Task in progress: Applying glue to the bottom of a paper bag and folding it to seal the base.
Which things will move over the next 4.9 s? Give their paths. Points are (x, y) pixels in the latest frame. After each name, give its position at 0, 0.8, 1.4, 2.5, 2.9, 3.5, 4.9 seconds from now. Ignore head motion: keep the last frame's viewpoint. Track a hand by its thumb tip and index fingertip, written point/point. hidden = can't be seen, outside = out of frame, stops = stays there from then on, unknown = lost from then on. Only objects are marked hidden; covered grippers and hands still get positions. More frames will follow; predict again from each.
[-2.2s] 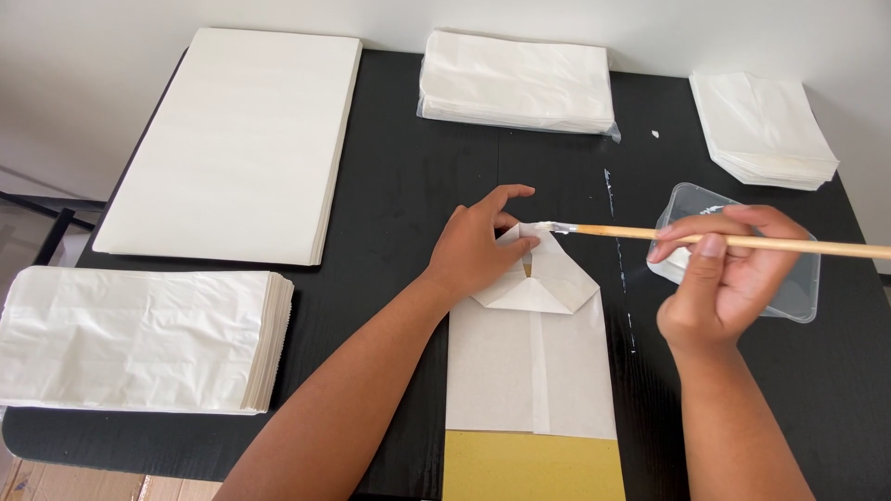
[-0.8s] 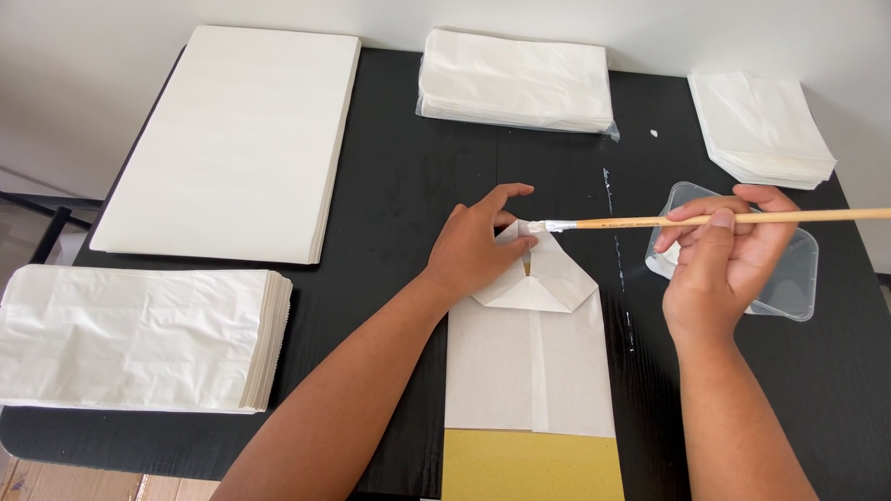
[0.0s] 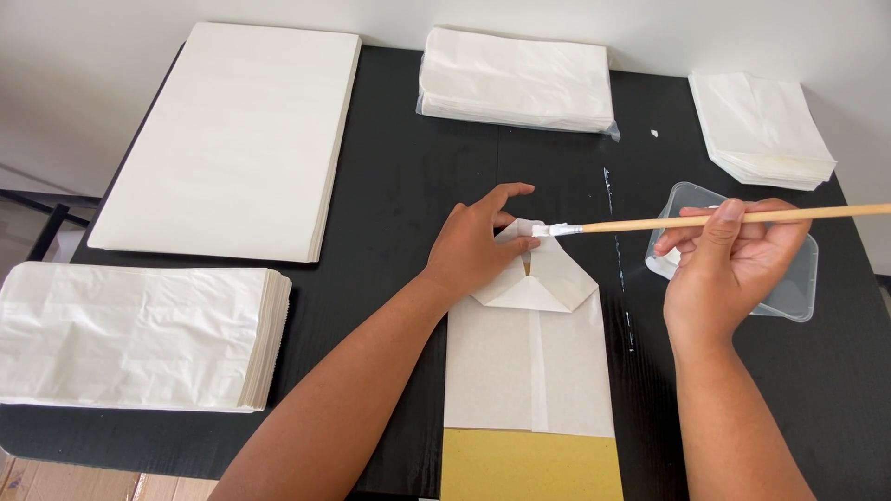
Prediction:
wooden-handled glue brush: (721, 218) (728, 217) (726, 219) (726, 232) (735, 228) (737, 223) (804, 230)
right hand: (735, 200)/(741, 215) (736, 195)/(743, 211) (719, 198)/(732, 213) (723, 214)/(743, 223) (750, 206)/(760, 211) (726, 207)/(740, 205) (888, 244)/(862, 251)

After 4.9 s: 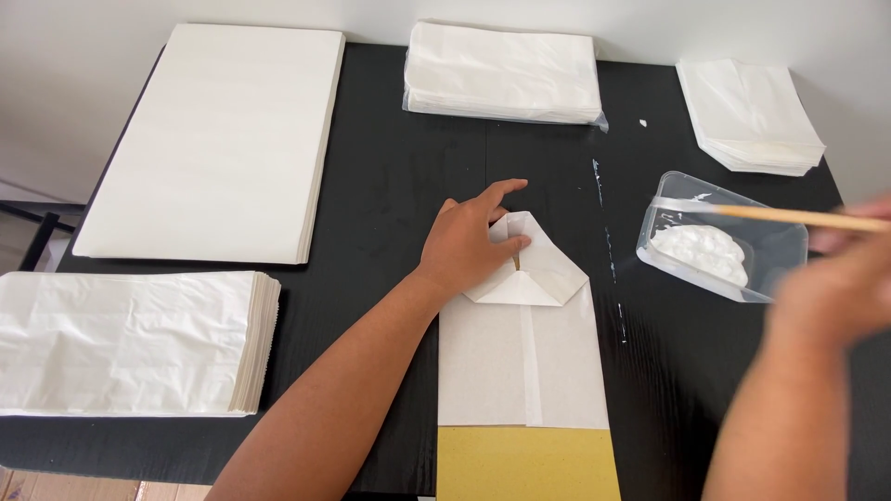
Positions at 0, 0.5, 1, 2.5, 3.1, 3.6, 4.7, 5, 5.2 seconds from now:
wooden-handled glue brush: (794, 216) (806, 224) (825, 221) (717, 221) stops
right hand: (876, 228)/(851, 235) (874, 201)/(859, 194) outside/(866, 250) (684, 209)/(703, 214) (681, 208)/(702, 213) (677, 213)/(697, 217) (686, 213)/(705, 218) (672, 216)/(685, 215) (689, 216)/(704, 216)

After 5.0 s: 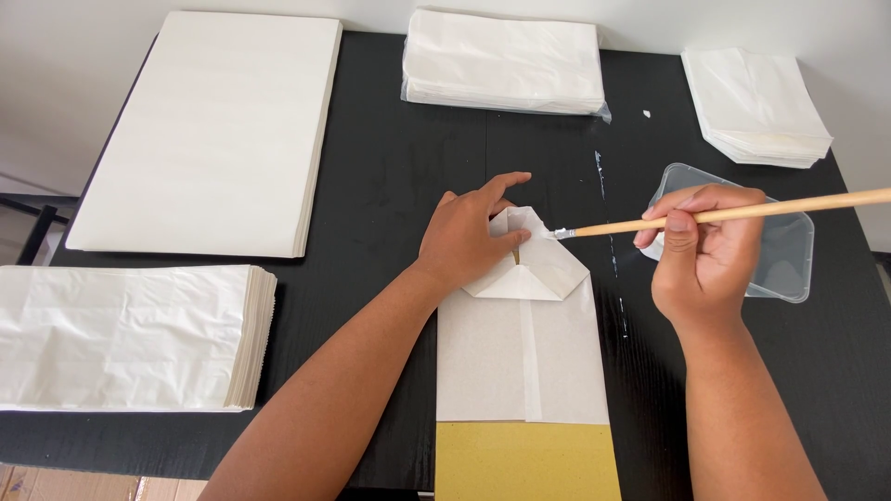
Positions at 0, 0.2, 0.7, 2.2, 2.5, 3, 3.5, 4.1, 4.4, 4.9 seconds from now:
wooden-handled glue brush: (729, 213) (730, 216) (726, 220) (806, 214) (800, 219) stops
left hand: (525, 236)/(525, 177) (526, 238)/(526, 177) (526, 238)/(526, 177) (486, 263)/(510, 217) (501, 279)/(517, 226) (505, 287)/(518, 225) (509, 285)/(516, 246) (509, 283)/(513, 258) (508, 283)/(511, 261) (503, 284)/(506, 269)
right hand: (676, 208)/(690, 208) (694, 208)/(709, 209) (696, 210)/(712, 210) (834, 196)/(819, 198) (882, 192)/(862, 214) (630, 250)/(677, 191) (520, 300)/(534, 219) (520, 294)/(519, 260) (520, 294)/(520, 268) (523, 295)/(524, 273)

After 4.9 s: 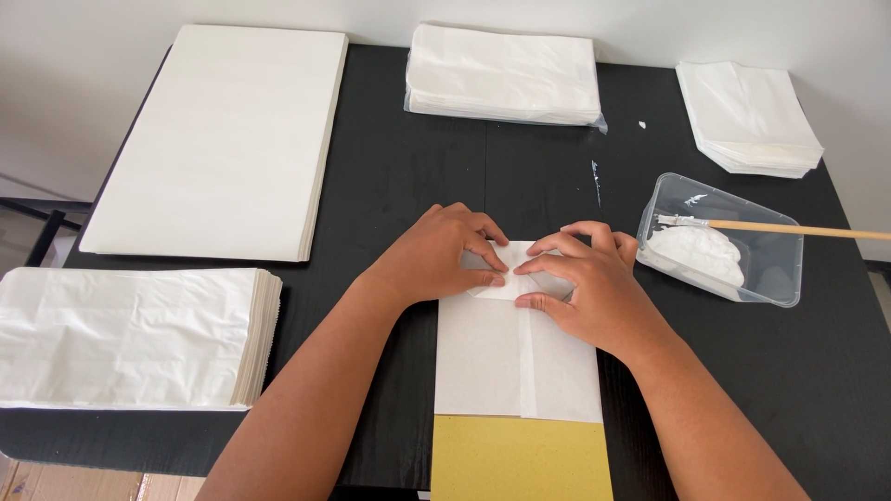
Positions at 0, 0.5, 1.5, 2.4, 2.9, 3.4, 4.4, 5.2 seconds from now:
left hand: (502, 287)/(505, 273) (497, 289)/(497, 276) (482, 281)/(474, 256) (497, 295)/(492, 266) (524, 311)/(532, 268) (521, 304)/(530, 262) (520, 302)/(529, 258) (515, 309)/(520, 265)
right hand: (522, 299)/(522, 277) (521, 299)/(519, 273) (519, 300)/(510, 278) (522, 300)/(522, 265) (525, 301)/(536, 258) (532, 299)/(539, 250) (536, 303)/(539, 239) (525, 278)/(549, 225)

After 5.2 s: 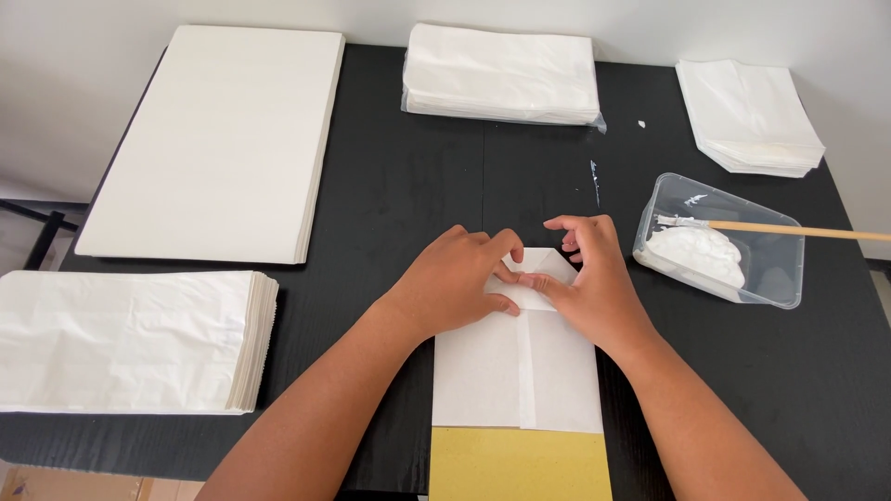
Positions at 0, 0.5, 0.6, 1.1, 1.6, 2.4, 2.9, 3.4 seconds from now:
left hand: (511, 311)/(517, 267) (512, 310)/(514, 285) (511, 308)/(515, 284) (511, 311)/(517, 282) (518, 313)/(532, 256) (515, 313)/(527, 260) (488, 262)/(494, 227) (501, 261)/(502, 228)
right hand: (523, 279)/(547, 226) (527, 269)/(548, 226) (526, 267)/(548, 224) (549, 246)/(560, 216) (531, 273)/(535, 252) (551, 248)/(559, 235) (530, 278)/(541, 254) (527, 277)/(539, 247)

